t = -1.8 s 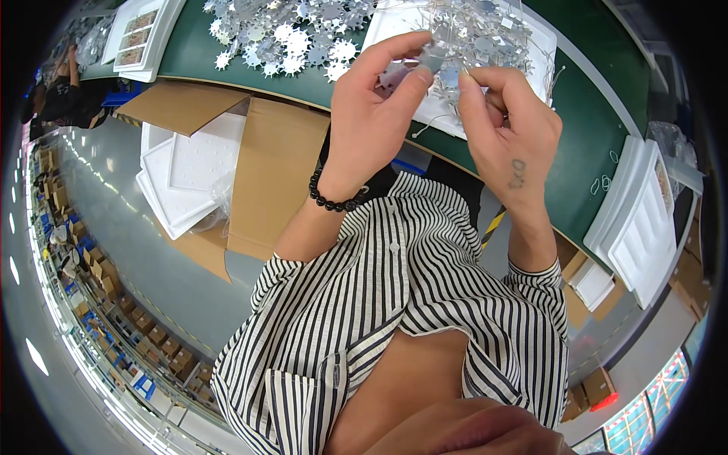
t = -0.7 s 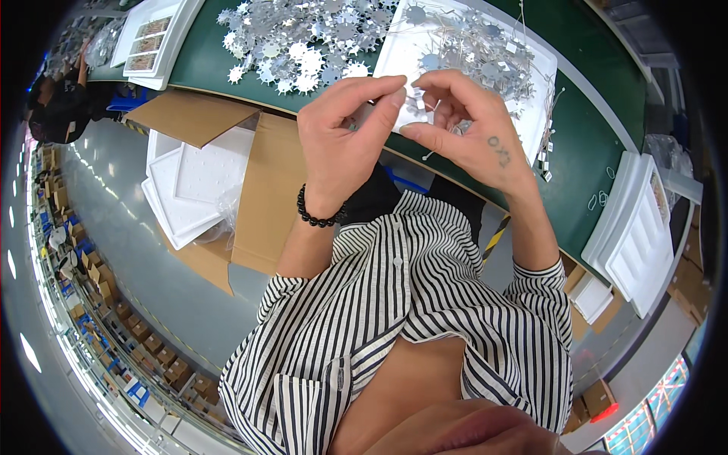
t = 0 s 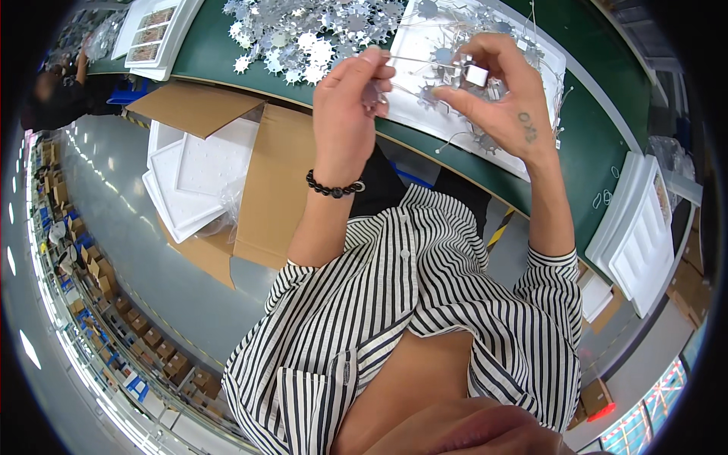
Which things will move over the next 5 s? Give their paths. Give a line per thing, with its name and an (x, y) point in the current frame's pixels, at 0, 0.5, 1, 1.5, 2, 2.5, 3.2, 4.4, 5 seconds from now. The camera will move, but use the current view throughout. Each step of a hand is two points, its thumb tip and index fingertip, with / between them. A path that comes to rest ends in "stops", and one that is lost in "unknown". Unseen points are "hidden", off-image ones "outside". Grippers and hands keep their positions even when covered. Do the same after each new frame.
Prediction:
silver star-shaped metal plate: (371, 97) (372, 97) (370, 86) (463, 94) (456, 92) (459, 95) (444, 100) (433, 98) (424, 103)
thin wire with white square tag: hidden hidden (555, 129) (541, 156) (454, 111) (453, 106) (445, 109) hidden (429, 106)
left hand: (375, 62)/(391, 56) (368, 96)/(360, 66) (362, 87)/(357, 55) (461, 102)/(450, 41) (449, 104)/(438, 37) (440, 112)/(462, 59) (425, 115)/(450, 66) (417, 116)/(435, 71) (412, 107)/(416, 82)
right hand: (439, 101)/(452, 61) (489, 60)/(490, 45) (561, 143)/(564, 134) (553, 138)/(548, 116) (460, 127)/(452, 126) (453, 120)/(452, 124) (449, 119)/(449, 120) (438, 123)/(436, 119) (440, 116)/(440, 118)

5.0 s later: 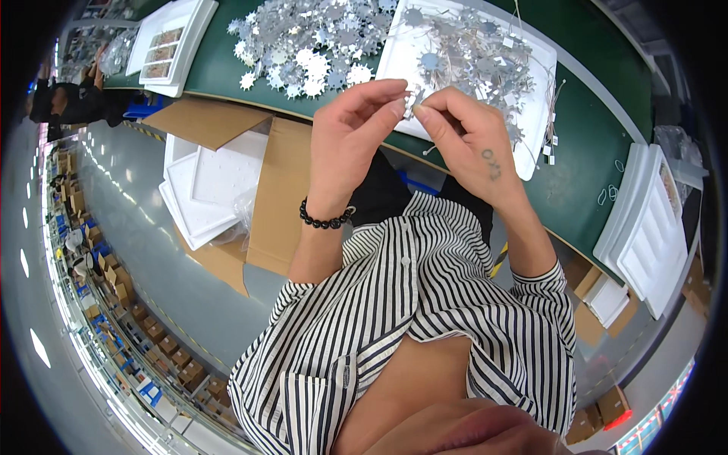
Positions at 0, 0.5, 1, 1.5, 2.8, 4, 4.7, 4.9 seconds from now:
silver star-shaped metal plate: (409, 106) (395, 96) (416, 88) hidden hidden hidden hidden hidden
thin wire with white square tag: (414, 108) (392, 92) (374, 81) hidden hidden hidden hidden hidden
silver star-shaped metal plate: hidden hidden hidden hidden hidden (424, 114) (449, 88) (453, 93)
thin wire with white square tag: hidden hidden hidden hidden hidden (574, 99) (523, 123) (466, 116)
left hand: (399, 111)/(401, 86) (374, 111)/(378, 95) (328, 98)/(318, 82) (375, 118)/(371, 103) (410, 121)/(406, 106) (427, 124)/(412, 109) (444, 104)/(435, 76) (452, 106)/(442, 77)
right hand: (425, 117)/(426, 119) (399, 106)/(393, 88) (403, 99)/(401, 71) (466, 20)/outside (535, 154)/(538, 138) (588, 102)/(581, 97) (540, 100)/(530, 92) (473, 105)/(468, 104)

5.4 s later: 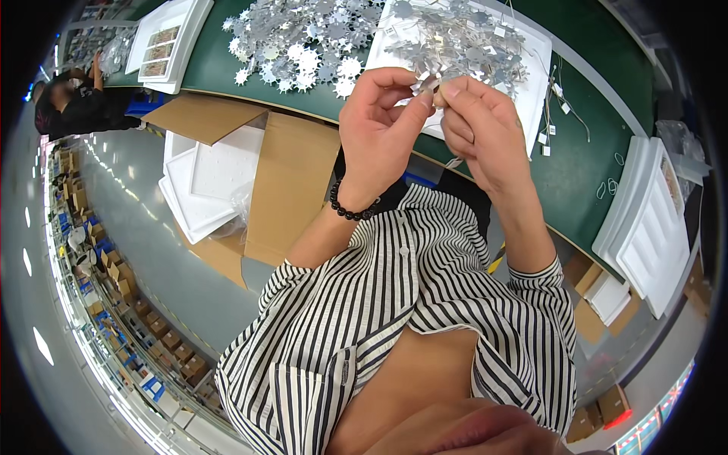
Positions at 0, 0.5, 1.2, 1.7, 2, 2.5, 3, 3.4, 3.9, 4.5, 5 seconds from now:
thin wire with white square tag: (446, 114) (427, 114) (411, 78) hidden hidden hidden hidden hidden hidden hidden hidden
silver star-shaped metal plate: hidden hidden hidden hidden (309, 51) (368, 53) (440, 65) (443, 53) (441, 72) (434, 70) hidden
thin wire with white square tag: hidden hidden hidden hidden hidden (569, 64) (466, 75) (465, 80) (455, 87) (448, 79) hidden
left hand: (428, 104)/(414, 80) (413, 106)/(405, 84) (382, 65)/(387, 64) (315, 47)/(304, 41) (303, 56)/(297, 48) (366, 57)/(359, 38) (427, 67)/(419, 38) (424, 59)/(406, 31) (423, 75)/(421, 50) (417, 66)/(403, 38) (332, 70)/(318, 56)
right hand: (449, 93)/(440, 103) (436, 94)/(424, 107) (433, 95)/(433, 89) (543, 61)/(554, 49) (592, 107)/(595, 103) (590, 50)/(586, 43) (483, 81)/(480, 68) (450, 81)/(455, 75) (445, 91)/(446, 89) (440, 90)/(443, 67) (448, 62)/(445, 30)

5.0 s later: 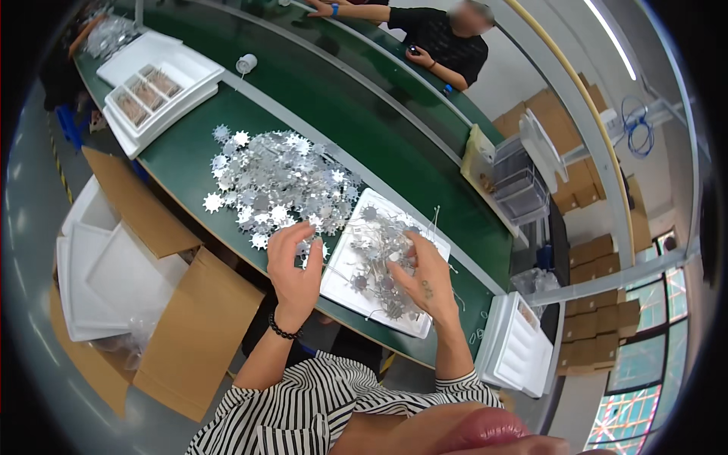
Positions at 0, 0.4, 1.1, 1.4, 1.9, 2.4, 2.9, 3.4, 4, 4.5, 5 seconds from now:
silver star-shaped metal plate: hidden hidden hidden hidden (306, 262) (296, 254) (415, 252) (408, 255) (396, 269) (408, 283) (413, 302)
thin wire with white square tag: hidden hidden (442, 267) (442, 269) (482, 244) (491, 244) (439, 282) (420, 271) (403, 278) (401, 290) (420, 311)
left hand: (318, 247)/(315, 231) (304, 261)/(305, 246) (283, 254)/(284, 243) (280, 262)/(275, 259) (301, 271)/(294, 264) (294, 264)/(287, 257) (412, 263)/(406, 237) (405, 265)/(400, 240) (394, 275)/(400, 256) (406, 285)/(408, 273) (411, 296)/(411, 288)
right hand: (397, 264)/(403, 241) (451, 283)/(459, 272) (444, 277)/(448, 271) (444, 279)/(443, 275) (475, 251)/(471, 249) (495, 238)/(491, 234) (436, 292)/(438, 285) (416, 283)/(422, 278) (403, 290)/(407, 285) (403, 301)/(405, 295) (403, 313)/(411, 295)

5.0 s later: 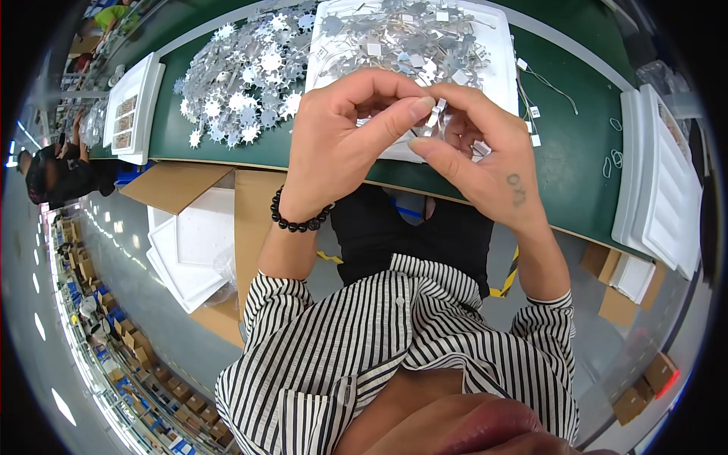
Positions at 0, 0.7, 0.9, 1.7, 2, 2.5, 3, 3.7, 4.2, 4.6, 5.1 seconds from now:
silver star-shaped metal plate: hidden hidden hidden (225, 128) (244, 120) (255, 114) (392, 66) (420, 86) (424, 106) hidden hidden
thin wire with white square tag: (552, 86) (552, 86) (552, 86) (552, 86) (552, 86) (550, 88) (457, 63) (435, 105) (449, 114) hidden hidden
left hand: (416, 108)/(416, 94) (266, 61)/(250, 49) (277, 69)/(261, 51) (242, 117)/(223, 113) (256, 118)/(238, 111) (267, 113)/(255, 99) (389, 80)/(381, 50) (412, 105)/(414, 76) (400, 80)/(403, 66) (351, 56)/(342, 46) (268, 135)/(251, 118)
right hand: (425, 145)/(426, 105) (472, 22)/outside (526, 29)/(529, 14) (571, 101)/(567, 84) (588, 119)/(579, 103) (570, 124)/(561, 114) (498, 60)/(471, 59) (434, 76)/(419, 63) (443, 121)/(447, 91) (516, 82)/(521, 69) (509, 45)/(508, 44)

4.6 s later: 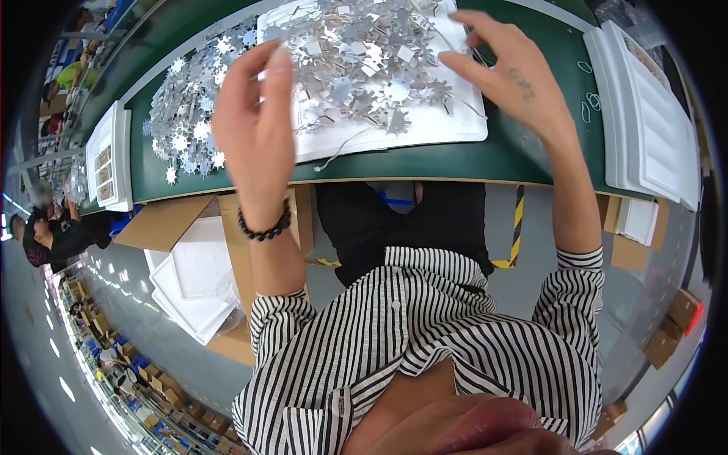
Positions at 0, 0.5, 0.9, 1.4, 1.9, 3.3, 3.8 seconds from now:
silver star-shaped metal plate: hidden hidden hidden (219, 134) (377, 45) (402, 54) (500, 38)
thin wire with white square tag: hidden hidden (492, 32) (529, 16) (421, 50) (413, 59) (503, 56)
left hand: (286, 62)/(279, 54) (236, 157)/(217, 144) (240, 141)/(221, 132) (230, 131)/(215, 120) (372, 66)/(348, 42) (377, 53)/(386, 40) (481, 23)/(478, 24)
right hand: (466, 45)/(470, 31) (455, 11)/(454, 12) outside outside (449, 34)/(432, 30) (423, 51)/(418, 66) (501, 20)/(493, 26)

